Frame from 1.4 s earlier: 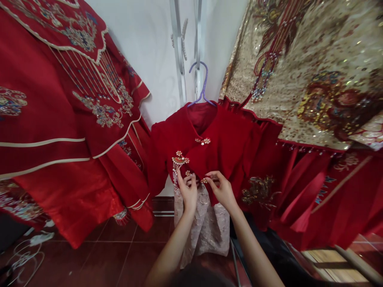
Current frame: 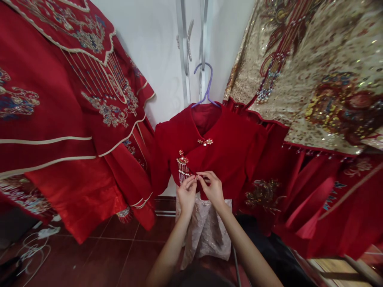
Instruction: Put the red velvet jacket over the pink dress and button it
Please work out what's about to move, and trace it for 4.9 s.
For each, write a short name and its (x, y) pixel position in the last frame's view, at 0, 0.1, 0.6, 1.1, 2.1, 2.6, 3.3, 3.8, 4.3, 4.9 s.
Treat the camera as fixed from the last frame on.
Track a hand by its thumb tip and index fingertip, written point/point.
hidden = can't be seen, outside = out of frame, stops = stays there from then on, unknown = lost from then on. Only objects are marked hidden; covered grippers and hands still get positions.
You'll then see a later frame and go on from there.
red velvet jacket: (207, 155) (207, 155) (208, 156) (207, 156) (207, 158) (207, 157) (208, 159) (207, 159) (205, 130) (154, 157)
left hand: (195, 181)/(194, 176) (194, 181)/(194, 177) (187, 181)/(187, 179) (194, 181)/(195, 178) (186, 159)/(185, 157) (187, 158)/(184, 157) (208, 146)/(208, 144) (201, 140)/(203, 137) (173, 137)/(172, 132) (155, 117)/(154, 117)
right hand: (201, 176)/(197, 174) (200, 176)/(197, 174) (210, 178)/(208, 177) (200, 180)/(202, 175) (204, 191)/(207, 188) (199, 190)/(203, 186) (214, 200)/(217, 196) (211, 177)/(211, 173) (215, 149)/(240, 133) (237, 127)/(244, 118)

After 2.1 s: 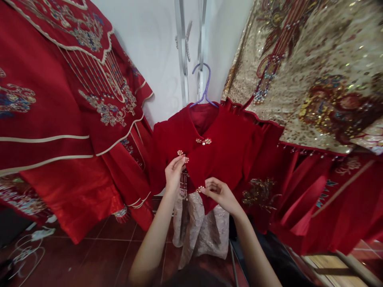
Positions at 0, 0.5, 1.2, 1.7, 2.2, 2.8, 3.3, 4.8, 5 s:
red velvet jacket: (205, 157) (205, 156) (206, 158) (205, 158) (203, 129) (153, 156) (153, 157) (148, 178) (158, 180)
pink dress: (202, 223) (202, 223) (202, 223) (202, 223) (202, 223) (202, 223) (201, 197) (205, 201) (206, 201)
left hand: (185, 158)/(183, 156) (186, 157)/(182, 156) (206, 146)/(206, 143) (199, 140)/(201, 136) (171, 137)/(170, 131) (153, 116)/(152, 116) (157, 110)/(155, 112) (158, 140)/(158, 144) (164, 136)/(163, 138)
right hand: (202, 190)/(204, 186) (197, 188)/(201, 185) (211, 199)/(215, 195) (209, 176)/(209, 171) (213, 148)/(237, 132) (234, 127)/(241, 118) (228, 138)/(248, 106) (240, 122)/(234, 122) (239, 123)/(234, 122)

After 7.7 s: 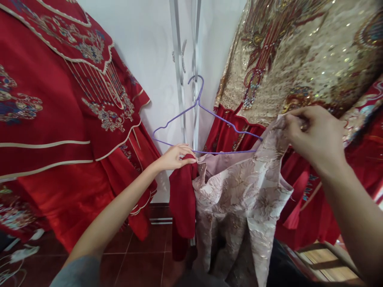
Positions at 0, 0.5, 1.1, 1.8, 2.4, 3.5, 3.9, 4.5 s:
red velvet jacket: (183, 199) (185, 205) (146, 185) (152, 181) (149, 167) (139, 170) (179, 130) (182, 132)
pink dress: (236, 211) (227, 208) (206, 203) (203, 200) stops
purple hanger: (197, 105) (197, 105) (203, 103) (203, 104) (205, 101) (201, 103) stops
left hand: (198, 162)/(197, 164) (205, 162)/(202, 165) (146, 142)/(147, 142) (151, 141)/(147, 147) (162, 127)/(160, 128) (133, 118)/(128, 119) (184, 108)/(183, 112) (182, 107)/(182, 112)
right hand: (287, 120)/(283, 118) (237, 125)/(235, 125) (242, 118)/(243, 121) (239, 119)/(241, 122) (243, 117)/(248, 120) (234, 119)/(237, 125) (236, 116)/(239, 126) (196, 155)/(186, 149)

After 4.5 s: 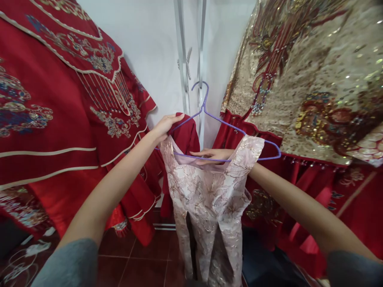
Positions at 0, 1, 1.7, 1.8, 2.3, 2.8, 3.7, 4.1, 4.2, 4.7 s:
red velvet jacket: (186, 140) (185, 140) (186, 141) (187, 142) (189, 141) (186, 142) (205, 139) (218, 137) (220, 135) (216, 141)
left hand: (186, 114)/(186, 119) (187, 117)/(186, 121) (188, 118)/(185, 122) (188, 118)/(185, 122) (180, 115)/(178, 119) (166, 115)/(165, 118) (166, 114)/(167, 115) (172, 115)/(173, 119) (169, 114)/(170, 119) (172, 118)/(169, 125)
right hand: (199, 164)/(190, 157) (202, 156)/(195, 156) (199, 154)/(196, 161) (199, 154)/(198, 166) (224, 131)/(211, 147) (225, 131)/(218, 130) unknown

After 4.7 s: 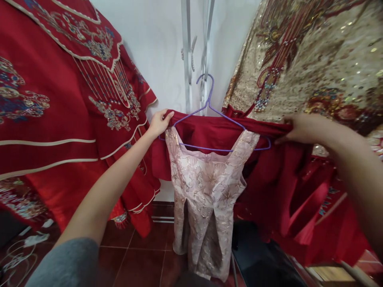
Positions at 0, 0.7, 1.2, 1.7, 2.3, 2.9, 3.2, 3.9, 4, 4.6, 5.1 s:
red velvet jacket: (218, 136) (210, 135) (221, 147) (218, 162) (214, 162) stops
left hand: (174, 111)/(171, 118) (171, 131)/(169, 130) (187, 136)/(185, 135) (189, 138)/(186, 138) (205, 145)/(202, 138) (205, 150)/(201, 146) (205, 149)/(203, 145) (206, 150)/(205, 146) (206, 150)/(205, 146) stops
right hand: (277, 137)/(281, 128) (243, 146)/(251, 149) (229, 159)/(232, 152) (212, 158)/(214, 151) (215, 153)/(214, 141) (209, 149)/(210, 143) (208, 148)/(211, 144) (207, 147)/(210, 142) (207, 147)/(210, 141) (207, 148)/(210, 139) (207, 146)/(210, 137)

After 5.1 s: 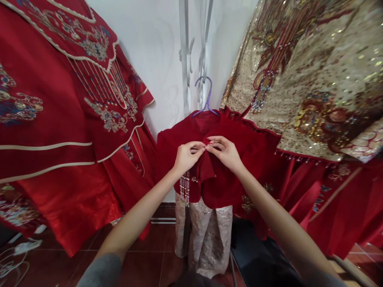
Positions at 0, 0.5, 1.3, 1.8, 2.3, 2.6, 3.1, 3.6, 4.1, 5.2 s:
left hand: (206, 149)/(206, 146) (206, 148)/(208, 148) (205, 158)/(209, 155) unknown
right hand: (206, 148)/(208, 139) (206, 149)/(209, 140) (231, 166)/(236, 162) (198, 181)/(194, 174) (189, 175)/(194, 170) (193, 173)/(194, 172) (190, 165)/(191, 164) (189, 163)/(189, 162) (199, 171)/(195, 167) (213, 183)/(210, 180)

